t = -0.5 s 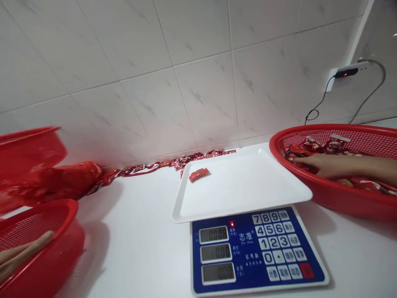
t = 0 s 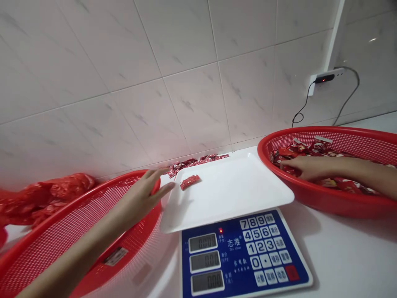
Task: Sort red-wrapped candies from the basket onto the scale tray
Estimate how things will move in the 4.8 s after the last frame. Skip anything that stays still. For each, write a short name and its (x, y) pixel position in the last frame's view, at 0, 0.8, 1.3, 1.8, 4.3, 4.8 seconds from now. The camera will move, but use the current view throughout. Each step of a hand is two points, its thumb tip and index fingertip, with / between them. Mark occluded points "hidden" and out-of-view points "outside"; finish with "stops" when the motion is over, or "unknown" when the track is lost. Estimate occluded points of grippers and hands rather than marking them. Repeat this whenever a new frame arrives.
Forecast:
red mesh basket: (78, 242) (78, 242) (78, 242) (78, 242) (78, 242) (92, 235)
flat cream packet with red border: hidden (261, 146) (220, 174) (211, 179) stops
small dark red packet with gold print: hidden (283, 109) (241, 143) (251, 143) (215, 192) (215, 192)
right hand: (295, 178)/(276, 167) (268, 127)/(269, 116) (228, 150)/(237, 144) (240, 139)/(243, 136) (305, 170)/(301, 157) unknown

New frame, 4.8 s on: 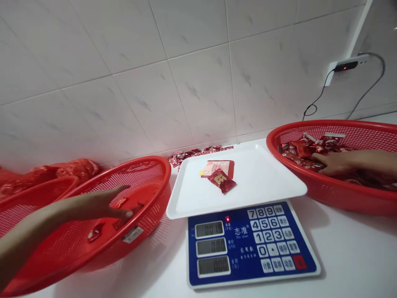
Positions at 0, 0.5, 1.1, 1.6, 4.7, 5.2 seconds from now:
red mesh basket: (99, 217) (115, 210) stops
shiny dark red patterned packet: hidden hidden (221, 142) (219, 176) stops
red packet with white edges: hidden hidden (253, 162) (257, 161) (266, 137) (253, 146)
left hand: (143, 190)/(141, 185) (171, 187)/(174, 171) (227, 151)/(226, 153) (210, 149)/(216, 149) unknown

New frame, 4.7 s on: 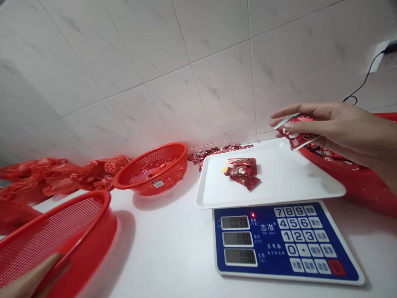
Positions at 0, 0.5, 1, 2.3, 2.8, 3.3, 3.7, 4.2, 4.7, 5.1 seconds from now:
red packet with white edges: (297, 132) (278, 142) (243, 150) (212, 166) (224, 171) (229, 170) (229, 170) (229, 170) (229, 170) hidden
crimson packet with gold lettering: hidden hidden hidden hidden hidden hidden (245, 127) (229, 178) stops
small shiny red candy: hidden hidden hidden hidden hidden hidden (281, 150) (294, 132) (293, 132) (289, 134)
right hand: (279, 127)/(271, 120) (268, 146)/(260, 127) (241, 164)/(244, 154) unknown

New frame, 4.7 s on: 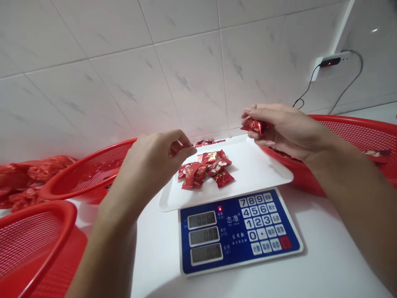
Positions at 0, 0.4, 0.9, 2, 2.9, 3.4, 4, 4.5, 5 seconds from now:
red mesh basket: (34, 251) (34, 251) (34, 251) (34, 251) (66, 220) (80, 206) stops
flat cream packet with red border: (210, 157) hidden hidden (174, 135) (91, 203) stops
small dark red packet with gold print: (223, 177) (223, 177) (223, 177) (157, 142) hidden hidden hidden hidden hidden
shiny dark red patterned packet: (216, 166) (216, 166) (216, 166) (156, 132) hidden hidden hidden hidden hidden
red packet with white edges: (185, 171) hidden hidden (154, 129) hidden hidden hidden hidden hidden
crimson packet with gold lettering: (195, 175) (195, 175) (195, 176) (154, 139) hidden hidden hidden hidden hidden
small shiny red candy: (254, 127) (251, 129) (250, 132) (251, 130) (281, 105) hidden hidden hidden hidden
maroon packet with white pattern: hidden hidden hidden hidden hidden hidden hidden (241, 121) (253, 118)
maroon packet with gold characters and flowers: hidden hidden hidden hidden hidden hidden hidden (252, 144) (260, 135)
left hand: (192, 149)/(188, 155) (198, 161)/(191, 160) (216, 169)/(208, 141) (175, 133)/(165, 127) unknown
right hand: (240, 113)/(247, 122) (238, 117)/(242, 124) (235, 121)/(235, 126) (235, 117)/(237, 124) (269, 95)/(272, 94) unknown

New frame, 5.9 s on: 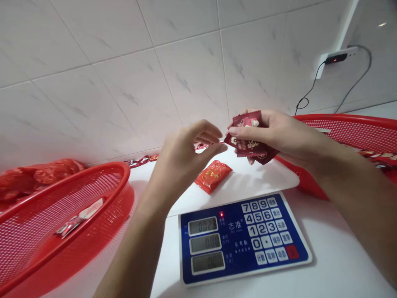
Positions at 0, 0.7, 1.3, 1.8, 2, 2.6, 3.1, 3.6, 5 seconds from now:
maroon packet with white pattern: (246, 130) (227, 136) (211, 144) (217, 152) (217, 152) (215, 135) (209, 148) hidden (215, 159)
maroon packet with gold characters and flowers: (256, 149) (241, 148) (244, 156) (249, 160) (248, 161) (249, 146) (245, 155) (237, 154) (217, 156)
left hand: (225, 146)/(221, 141) (228, 147)/(223, 151) (207, 140)/(211, 148) (201, 152)/(201, 152) (208, 158)/(204, 161) (207, 133)/(209, 136) (207, 147)/(202, 146) (231, 154)/(223, 153) (214, 157)/(213, 169)
right hand: (219, 136)/(233, 137) (213, 141)/(221, 131) (217, 135)/(224, 149) (221, 155)/(227, 157) (223, 156)/(227, 158) (224, 119)/(226, 144) (220, 143)/(225, 149) (217, 116)/(223, 154) (223, 156)/(228, 159)

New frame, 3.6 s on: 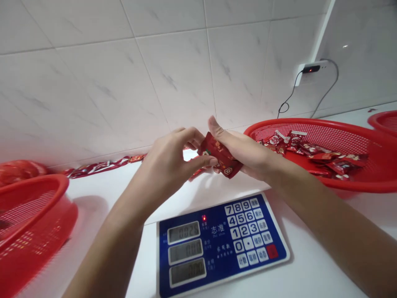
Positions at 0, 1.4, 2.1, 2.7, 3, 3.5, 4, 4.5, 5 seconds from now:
maroon packet with gold characters and flowers: (220, 156) (200, 158) (206, 144) (200, 130) (205, 143) (198, 135) (201, 139) (197, 139) (192, 139)
small red and gold candy: hidden (238, 157) (237, 149) (236, 142) (237, 133) (234, 135) (233, 135) (230, 138) (227, 146)
left hand: (214, 155)/(206, 154) (196, 158)/(196, 171) (208, 144)/(201, 155) (194, 125)/(185, 136) (206, 140)/(201, 146) (196, 131)/(193, 138) (199, 127)/(202, 142) (205, 139)/(199, 148) (184, 136)/(190, 143)
right hand: (198, 115)/(205, 155) (205, 158)/(211, 161) (205, 138)/(210, 149) (204, 125)/(209, 142) (204, 136)/(216, 149) (204, 140)/(199, 139) (205, 142)/(197, 137) (201, 144)/(196, 139) (215, 134)/(205, 129)

